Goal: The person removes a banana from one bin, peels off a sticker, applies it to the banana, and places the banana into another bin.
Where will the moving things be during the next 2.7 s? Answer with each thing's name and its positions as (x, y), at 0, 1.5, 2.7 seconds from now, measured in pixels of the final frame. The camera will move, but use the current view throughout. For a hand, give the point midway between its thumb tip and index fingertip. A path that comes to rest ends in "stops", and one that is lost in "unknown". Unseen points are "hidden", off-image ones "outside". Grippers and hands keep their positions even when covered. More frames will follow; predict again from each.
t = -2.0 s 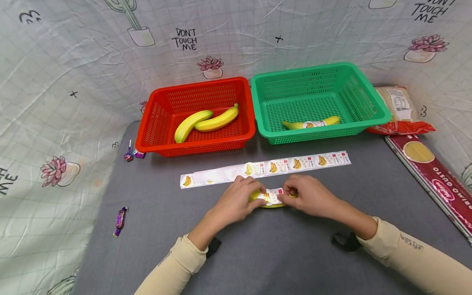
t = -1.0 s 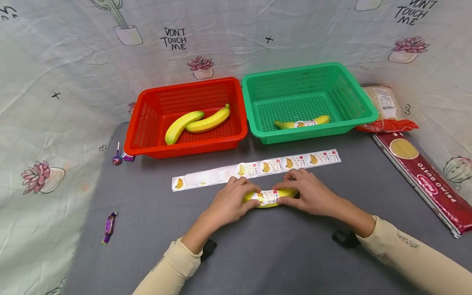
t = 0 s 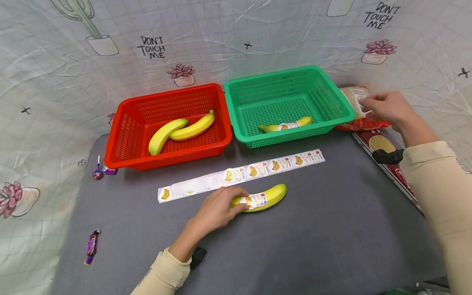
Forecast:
yellow banana: (260, 201) (294, 100) (292, 120)
left hand: (248, 204) (279, 103) (281, 116)
right hand: (354, 101) (351, 114) (352, 114)

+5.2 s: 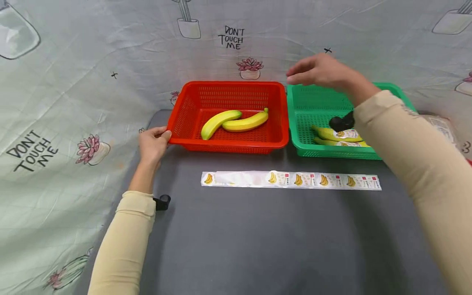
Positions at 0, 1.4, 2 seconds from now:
yellow banana: (246, 124) (244, 128) (247, 107)
right hand: (288, 79) (236, 124) (240, 103)

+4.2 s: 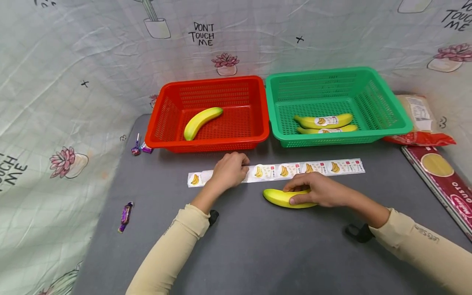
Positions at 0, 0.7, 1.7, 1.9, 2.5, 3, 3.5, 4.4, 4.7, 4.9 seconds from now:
white banana sticker: (265, 172) (265, 172) (267, 168) (269, 169) (271, 171) (271, 171) (272, 171) (275, 169) stops
right hand: (286, 198) (286, 198) (290, 184) (290, 164) (267, 166) (268, 167) (269, 165) (273, 163) (275, 162) (277, 162)

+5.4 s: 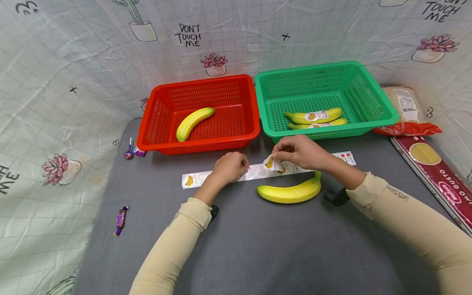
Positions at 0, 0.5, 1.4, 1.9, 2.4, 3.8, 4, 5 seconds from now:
white banana sticker: (273, 164) (276, 163) (275, 166) (282, 161) (285, 162) (291, 191) stops
left hand: (244, 169) (262, 158) (267, 161) (270, 157) (272, 161) (282, 191) stops
right hand: (273, 157) (277, 157) (276, 158) (291, 166) (296, 169) (301, 194) (301, 195) (291, 193)

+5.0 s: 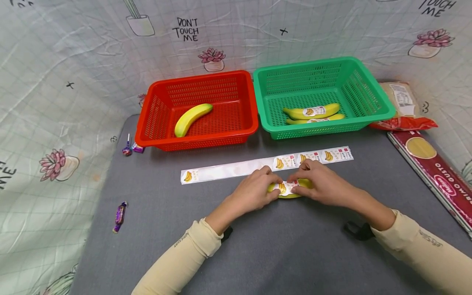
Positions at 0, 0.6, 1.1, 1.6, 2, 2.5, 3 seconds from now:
yellow banana: (289, 190) (290, 189) (294, 188) (295, 188) (295, 187) (296, 188) (330, 129)
white banana sticker: (288, 188) (289, 188) (291, 187) (291, 187) (291, 187) (292, 188) (321, 130)
left hand: (280, 188) (282, 189) (282, 188) (282, 189) (281, 190) (283, 190) (307, 142)
right hand: (290, 188) (297, 188) (300, 182) unknown

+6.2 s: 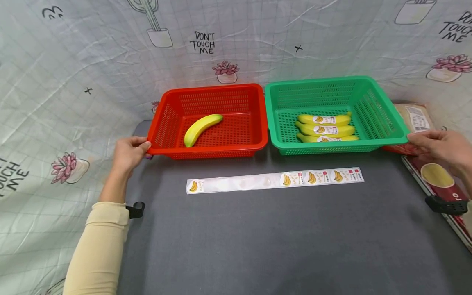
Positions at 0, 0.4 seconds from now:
right hand: (409, 137) (355, 81)

